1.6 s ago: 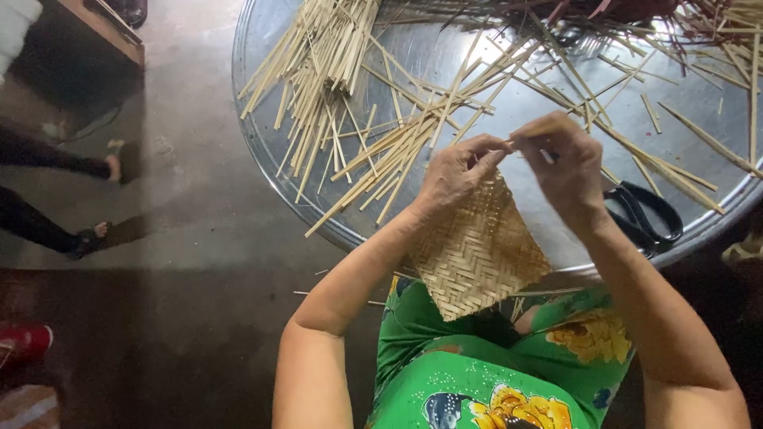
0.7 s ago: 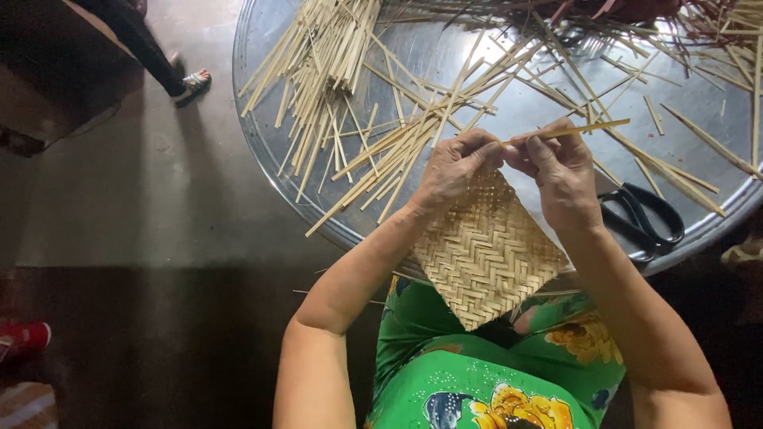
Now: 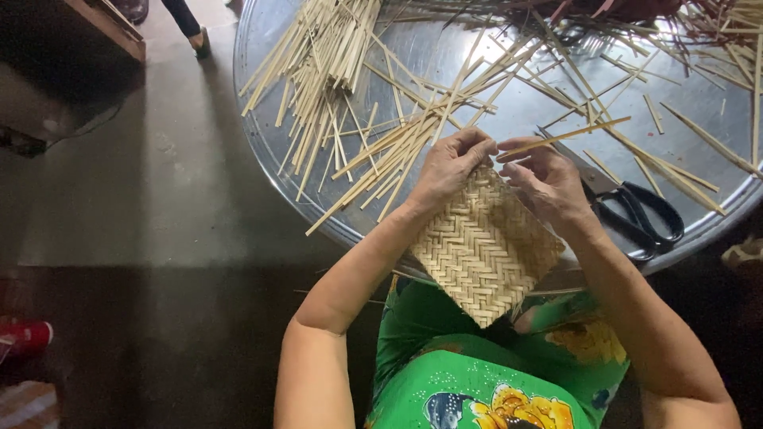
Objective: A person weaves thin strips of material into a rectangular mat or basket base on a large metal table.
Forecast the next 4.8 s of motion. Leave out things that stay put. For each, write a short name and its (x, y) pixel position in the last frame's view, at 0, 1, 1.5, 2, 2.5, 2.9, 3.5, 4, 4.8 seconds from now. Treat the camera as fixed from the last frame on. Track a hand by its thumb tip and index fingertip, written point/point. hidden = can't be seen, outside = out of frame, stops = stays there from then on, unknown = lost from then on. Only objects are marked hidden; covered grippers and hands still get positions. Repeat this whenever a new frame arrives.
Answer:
woven straw mat: (486, 248) (476, 239) (485, 238) (467, 253) (460, 254) stops
thin flat straw strip: (564, 136) (524, 109) (589, 115) stops
left hand: (496, 139)/(498, 147) (481, 160)/(491, 157) (493, 163)/(497, 144) (499, 188)/(508, 167) (492, 204)/(495, 195) (490, 204)/(492, 192) (492, 199)/(495, 184) (499, 200)/(502, 189) (495, 203)/(496, 193)
right hand: (504, 165)/(504, 148) (508, 151)/(501, 179) (526, 137)/(505, 139) (502, 189)/(499, 180) (508, 200)/(504, 190) (507, 201)/(502, 195) (513, 200)/(502, 177) (519, 190)/(511, 177) (516, 188)/(508, 188)

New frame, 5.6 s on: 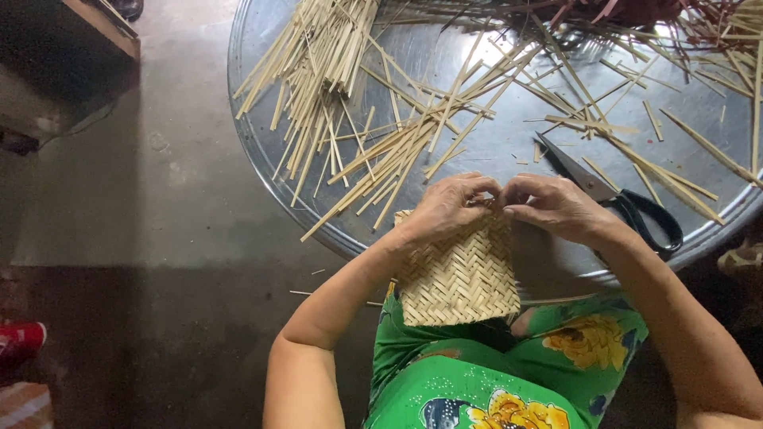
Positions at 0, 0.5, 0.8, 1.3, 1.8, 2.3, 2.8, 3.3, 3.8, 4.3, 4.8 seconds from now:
left hand: (491, 210)/(507, 197) (487, 204)/(505, 192) (487, 206)/(503, 192) (492, 206)/(510, 184) (491, 202)/(504, 189) (496, 204)/(489, 192) (488, 213)/(490, 195) (488, 207)/(490, 196) (490, 208)/(489, 200) (497, 214)/(493, 202) (496, 214)/(493, 205)
right hand: (505, 212)/(498, 206) (501, 210)/(497, 204) (506, 205)/(501, 195) (508, 203)/(507, 190) (528, 208)/(528, 221) (523, 194)/(504, 187) (509, 201)/(506, 192) (513, 200)/(501, 187) (515, 202)/(499, 191) (515, 207)/(506, 201) (518, 208)/(509, 197)

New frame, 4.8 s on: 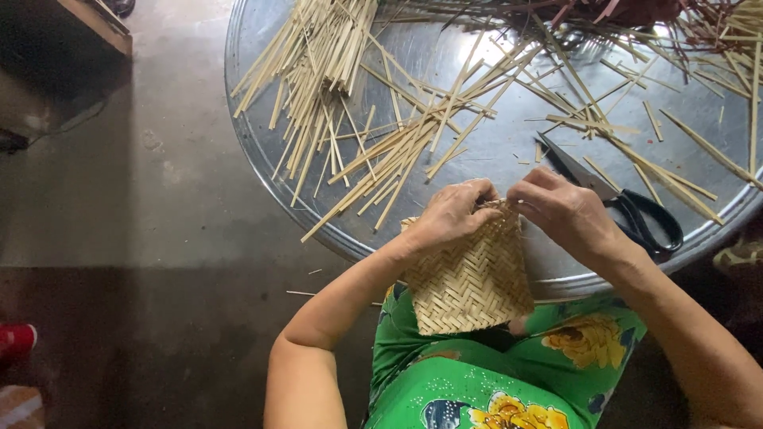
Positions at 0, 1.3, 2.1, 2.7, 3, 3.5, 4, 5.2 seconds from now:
woven straw mat: (467, 271) (471, 276) (468, 281) (468, 282) (463, 296) (458, 305) (461, 319) (458, 315)
left hand: (498, 214)/(495, 205) (498, 225)/(496, 210) (494, 229)/(501, 217) (492, 229)/(491, 217) (489, 231)/(486, 234) (482, 248)/(484, 238) (485, 261)/(493, 250) (482, 260)/(483, 250)
right hand: (521, 208)/(512, 197) (517, 217)/(512, 209) (518, 220)/(507, 206) (520, 219)/(509, 209) (509, 225)/(497, 215) (501, 243)/(502, 233) (503, 253)/(500, 240) (507, 246)/(504, 248)

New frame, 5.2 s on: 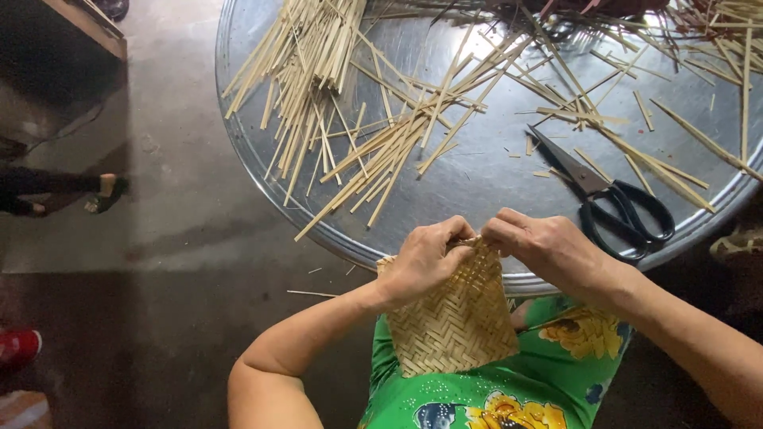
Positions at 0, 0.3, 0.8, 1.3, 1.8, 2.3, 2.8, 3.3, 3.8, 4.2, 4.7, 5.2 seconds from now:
woven straw mat: (449, 310) (453, 315) (450, 308) (449, 312) (455, 315) (454, 306) (453, 306) (453, 307) (455, 305) (449, 286) stops
left hand: (472, 254)/(473, 245) (473, 258)/(475, 249) (472, 258)/(477, 243) (474, 258)/(479, 248) (483, 262)/(485, 251) (481, 255)/(480, 243) (478, 253)/(476, 242) (477, 251)/(478, 242) (477, 251)/(479, 240) (478, 239)/(477, 224) (478, 235)/(479, 221) (477, 231)/(475, 221)
right hand: (497, 240)/(493, 242) (497, 245)/(496, 247) (497, 246)/(494, 240) (499, 249)/(497, 247) (500, 257)/(501, 247) (513, 247)/(498, 237) (502, 244)/(489, 240) (503, 244)/(497, 243) (496, 245)/(489, 240) (503, 233)/(493, 219) (497, 231)/(488, 201) (496, 203)/(490, 196)

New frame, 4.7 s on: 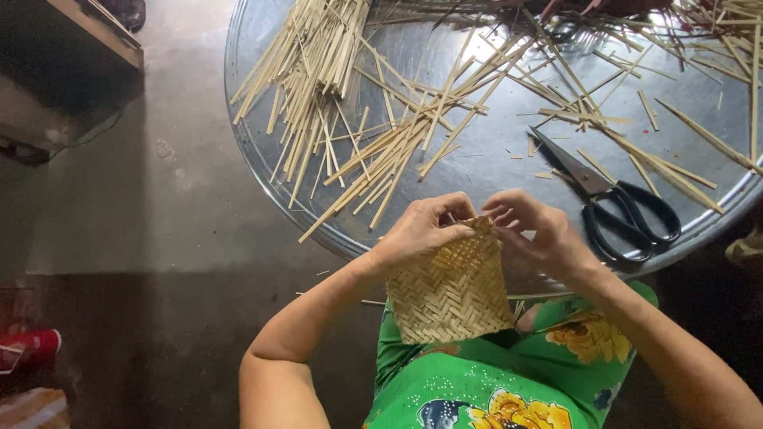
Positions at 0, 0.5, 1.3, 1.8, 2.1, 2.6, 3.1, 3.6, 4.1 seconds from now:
woven straw mat: (448, 284) (452, 283) (458, 284) (469, 286) (468, 288) (466, 288) (460, 256) stops
left hand: (476, 236)/(477, 223) (476, 232)/(474, 222) (479, 210)/(474, 217) (473, 225)/(473, 222) (475, 232)/(482, 226) (486, 223)/(493, 219) (455, 175)/(457, 179) (454, 173)/(451, 175) (456, 173)/(459, 176)
right hand: (496, 232)/(487, 202) (495, 204)/(488, 197) (477, 235)/(474, 231) (480, 232)/(477, 223) (481, 214)/(483, 206) (492, 205)/(494, 206) (631, 148)/(636, 148) (653, 123)/(665, 126) (616, 135)/(634, 111)

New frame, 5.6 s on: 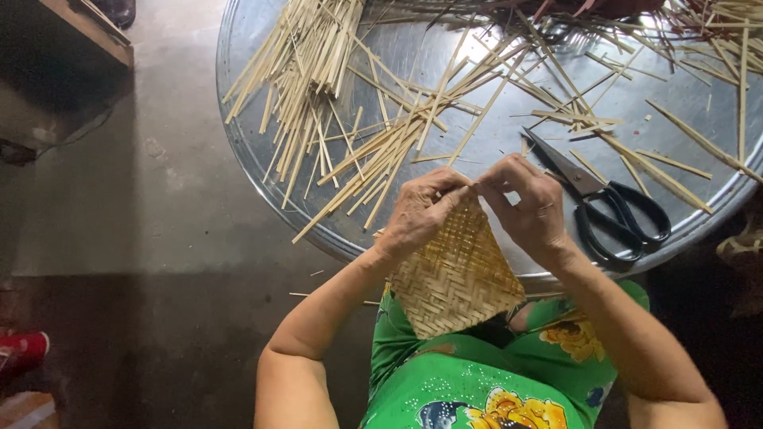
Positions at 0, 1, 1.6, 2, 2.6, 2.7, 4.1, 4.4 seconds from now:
woven straw mat: (455, 267) (450, 257) (456, 248) (461, 240) (466, 248) (465, 251) (439, 308) (460, 285)
left hand: (471, 186)/(479, 186) (463, 177)/(470, 173) (440, 163)/(449, 179) (426, 168)/(446, 174) (433, 170)/(440, 187) (442, 175)/(448, 189) (470, 258)/(480, 255) (478, 226)/(480, 231)
right hand: (475, 182)/(481, 183) (464, 236)/(468, 243) (499, 216)/(498, 218) (511, 203)/(501, 203) (513, 213)/(507, 216) (512, 215)/(504, 219) (495, 247)/(479, 250) (510, 217)/(492, 218)

